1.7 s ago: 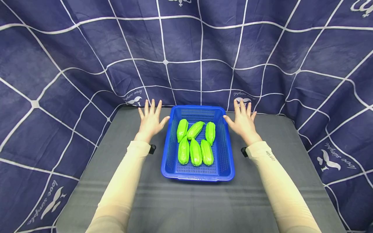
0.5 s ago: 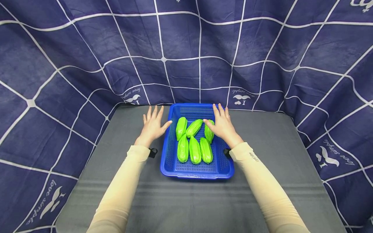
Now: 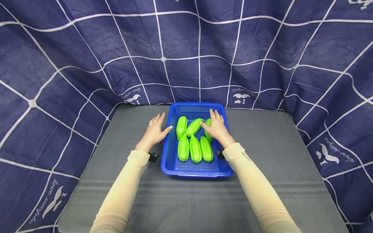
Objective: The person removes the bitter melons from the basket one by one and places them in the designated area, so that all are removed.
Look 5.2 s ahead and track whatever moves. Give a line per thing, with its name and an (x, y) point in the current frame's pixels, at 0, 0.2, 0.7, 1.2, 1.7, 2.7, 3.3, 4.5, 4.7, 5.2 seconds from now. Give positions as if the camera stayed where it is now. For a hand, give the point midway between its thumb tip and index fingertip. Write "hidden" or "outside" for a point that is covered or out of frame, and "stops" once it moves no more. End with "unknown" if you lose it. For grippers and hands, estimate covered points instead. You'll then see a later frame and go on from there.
green bitter melon: (208, 130) (208, 130) (208, 130) (209, 127) (208, 127) (211, 119) (235, 113) (243, 133) stops
left hand: (165, 120) (166, 122) (166, 126) stops
right hand: (205, 115) (205, 118) (206, 122) (207, 124) (207, 126) (212, 119) (239, 112) (245, 135) (247, 133) (242, 118)

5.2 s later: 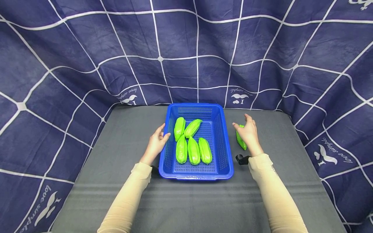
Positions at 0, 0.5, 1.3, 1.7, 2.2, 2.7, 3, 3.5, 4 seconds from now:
green bitter melon: (205, 151) (205, 151) (205, 151) (205, 151) (205, 151) (205, 151) (205, 151) (206, 142) (213, 126)
right hand: (241, 119) (225, 116) (204, 131) (202, 139) (203, 146) (203, 148) (204, 148) (205, 140) (214, 124)

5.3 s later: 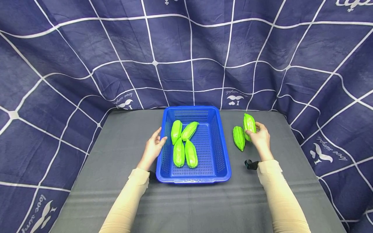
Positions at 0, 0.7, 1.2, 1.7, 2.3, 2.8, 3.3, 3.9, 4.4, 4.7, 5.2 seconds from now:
green bitter melon: (249, 127) (250, 137) (248, 138) stops
right hand: (252, 127) (254, 137) (251, 139) (252, 139) (249, 131) (235, 119) (208, 122) (193, 132) (189, 140) (189, 146) (189, 151)

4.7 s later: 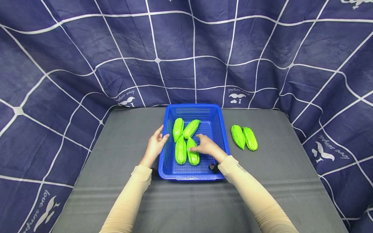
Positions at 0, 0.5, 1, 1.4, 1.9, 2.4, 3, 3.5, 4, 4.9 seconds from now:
green bitter melon: (193, 152) (193, 152) (194, 152) (195, 148) (200, 135) (209, 124) (224, 117) (242, 116) (258, 124) (262, 138)
right hand: (191, 143) (191, 148) (192, 153) (193, 149) (199, 134) (210, 123) (226, 117) (246, 117) (262, 125) (266, 140)

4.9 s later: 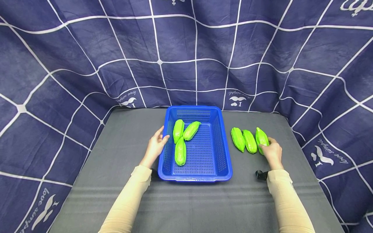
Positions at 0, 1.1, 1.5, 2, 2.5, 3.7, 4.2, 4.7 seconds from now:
right hand: (266, 143) (266, 142) (262, 132) (248, 121) (229, 117) (185, 128) (178, 135) (178, 145)

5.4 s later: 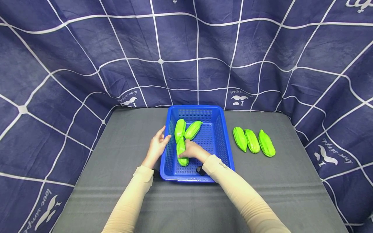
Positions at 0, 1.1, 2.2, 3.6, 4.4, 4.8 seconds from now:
green bitter melon: (182, 153) (186, 142) (218, 121) (246, 139) (244, 161) (244, 164)
right hand: (179, 151) (185, 141) (219, 122) (248, 141) (247, 162) (246, 165)

